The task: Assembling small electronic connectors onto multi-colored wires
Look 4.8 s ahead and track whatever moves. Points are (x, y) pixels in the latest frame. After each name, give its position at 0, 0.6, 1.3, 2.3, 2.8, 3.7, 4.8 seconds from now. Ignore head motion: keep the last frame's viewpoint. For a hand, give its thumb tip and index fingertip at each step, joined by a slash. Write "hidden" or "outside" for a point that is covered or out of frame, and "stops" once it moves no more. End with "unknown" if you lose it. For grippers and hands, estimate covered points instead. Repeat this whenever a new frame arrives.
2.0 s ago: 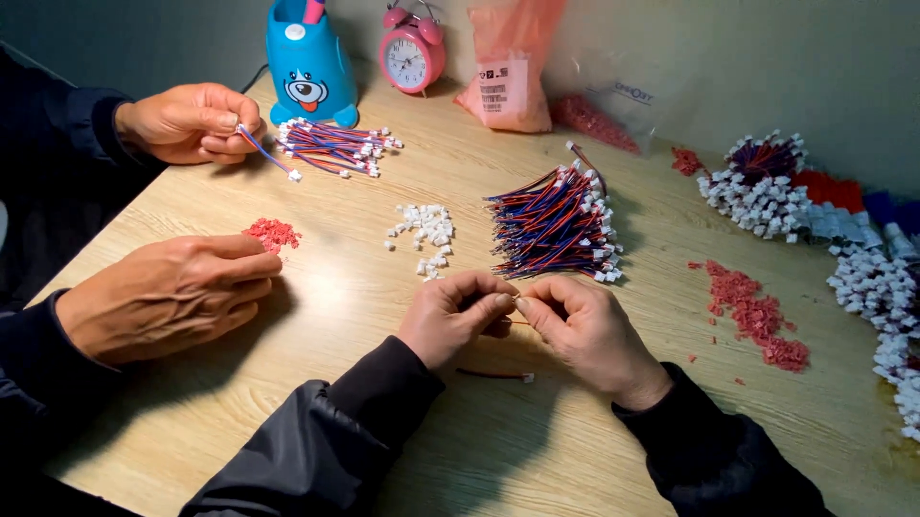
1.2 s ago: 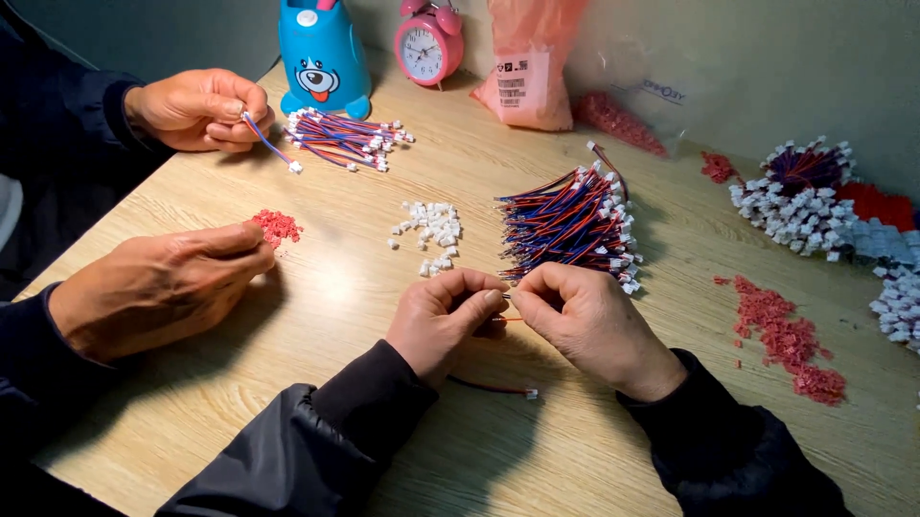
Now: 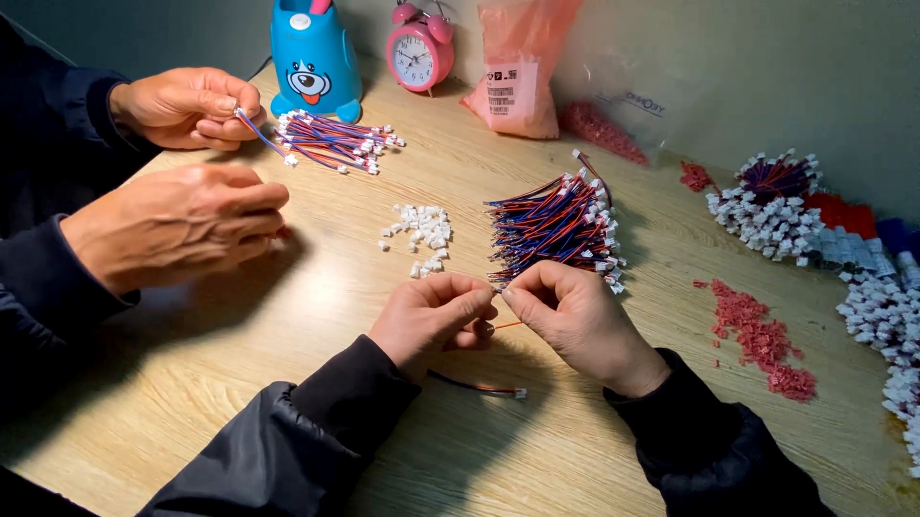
left hand: (492, 296)/(489, 292) (490, 295)/(490, 295) (475, 285)/(479, 282) (480, 287)/(484, 287) (477, 292)/(486, 287) (489, 301)/(492, 292) (494, 300)/(497, 292)
right hand: (509, 290)/(505, 294) (502, 300)/(500, 299) (506, 298)/(506, 302) (507, 301)/(506, 307) (511, 302)/(514, 306) stops

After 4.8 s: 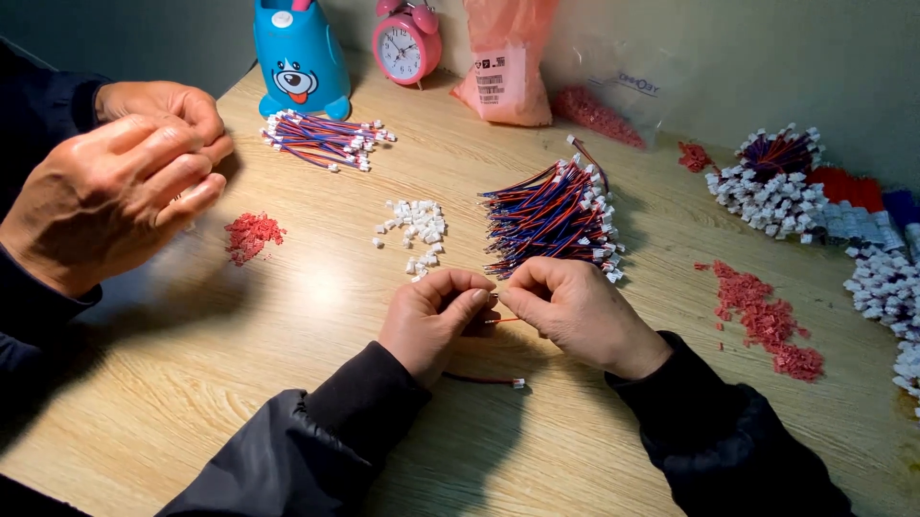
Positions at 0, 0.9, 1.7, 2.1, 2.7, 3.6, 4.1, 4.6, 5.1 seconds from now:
left hand: (490, 293)/(493, 284) (486, 287)/(488, 286) (450, 257)/(448, 258) (484, 289)/(483, 288) (476, 285)/(481, 296) (479, 286)/(481, 292) (480, 290)/(479, 296) (473, 277)/(475, 276) (478, 276)/(489, 273)

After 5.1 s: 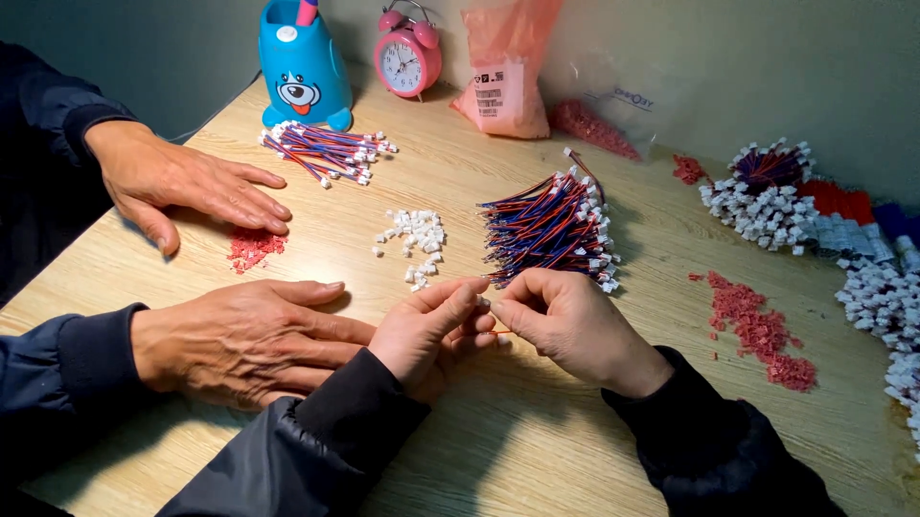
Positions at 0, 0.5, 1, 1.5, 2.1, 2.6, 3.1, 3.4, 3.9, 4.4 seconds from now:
left hand: (476, 286)/(487, 282) (473, 288)/(480, 288) (473, 293)/(483, 291) (483, 303)/(486, 295) (481, 299)/(484, 291) (479, 296)/(478, 284) (482, 302)/(486, 303) stops

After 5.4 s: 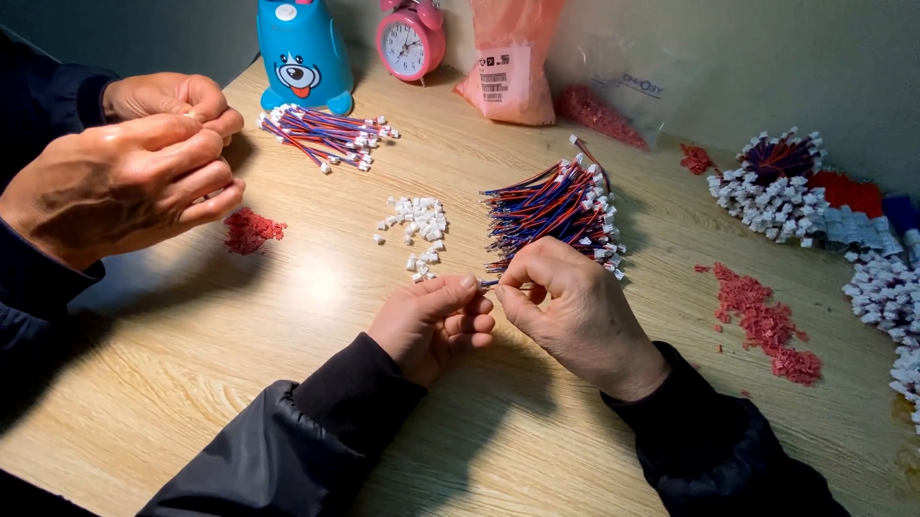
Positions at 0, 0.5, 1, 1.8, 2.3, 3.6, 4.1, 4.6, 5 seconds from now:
red and blue wire pair: (493, 286) (495, 288) (456, 275) (212, 142) stops
small white connector housing: (477, 284) (480, 286) (426, 273) (207, 357) hidden hidden hidden hidden hidden
red and blue wire pair: hidden hidden hidden hidden (598, 260) (489, 322) (487, 305) (485, 297) (473, 343)
left hand: (474, 278)/(482, 292) (477, 281)/(481, 293) (406, 276)/(410, 279) (487, 388)/(478, 384) (567, 288)/(572, 252) (478, 323)/(482, 319) (477, 309)/(473, 305) (470, 301)/(471, 306) (462, 332)/(464, 338)
right hand: (498, 288)/(503, 295) (495, 287)/(502, 296) (490, 298)/(488, 281) (593, 276)/(602, 273) (626, 255)/(622, 241) (492, 322)/(501, 334) (499, 303)/(505, 317) (495, 293)/(495, 308) (480, 335)/(481, 344)

